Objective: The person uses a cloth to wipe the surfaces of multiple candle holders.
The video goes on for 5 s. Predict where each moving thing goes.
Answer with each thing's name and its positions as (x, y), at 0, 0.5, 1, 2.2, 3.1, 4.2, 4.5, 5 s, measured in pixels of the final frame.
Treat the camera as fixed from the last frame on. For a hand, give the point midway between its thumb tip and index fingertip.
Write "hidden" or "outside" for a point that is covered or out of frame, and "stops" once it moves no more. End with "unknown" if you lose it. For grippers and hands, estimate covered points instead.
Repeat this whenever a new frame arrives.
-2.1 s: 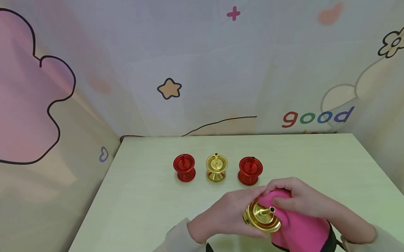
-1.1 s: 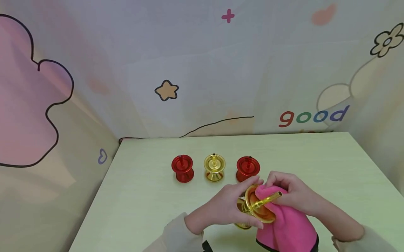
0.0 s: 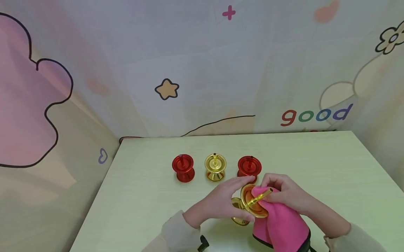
gold candle holder: (251, 203) (246, 185) (252, 198) (251, 200) (239, 173) (250, 177) (249, 179) (250, 195)
pink cloth with black trim: (282, 224) (270, 211) (284, 216) (282, 217) (254, 204) (261, 211) (259, 213) (268, 221)
left hand: (253, 191) (251, 180) (254, 189) (253, 191) (242, 169) (246, 173) (249, 174) (252, 190)
right hand: (260, 188) (252, 177) (258, 184) (254, 183) (255, 168) (261, 171) (259, 174) (256, 179)

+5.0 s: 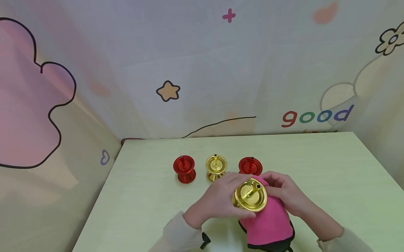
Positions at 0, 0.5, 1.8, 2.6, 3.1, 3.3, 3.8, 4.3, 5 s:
gold candle holder: (251, 196) (251, 178) (250, 181) (261, 191) (273, 188) (275, 185) (286, 181) (288, 177) (289, 174)
pink cloth with black trim: (268, 221) (260, 213) (261, 216) (279, 222) (298, 214) (312, 213) (351, 208) (366, 218) (336, 194)
left hand: (253, 190) (246, 172) (247, 177) (260, 188) (273, 187) (275, 184) (286, 180) (287, 175) (287, 171)
right hand: (257, 180) (259, 174) (260, 176) (270, 181) (296, 183) (310, 181) (344, 178) (342, 184) (316, 166)

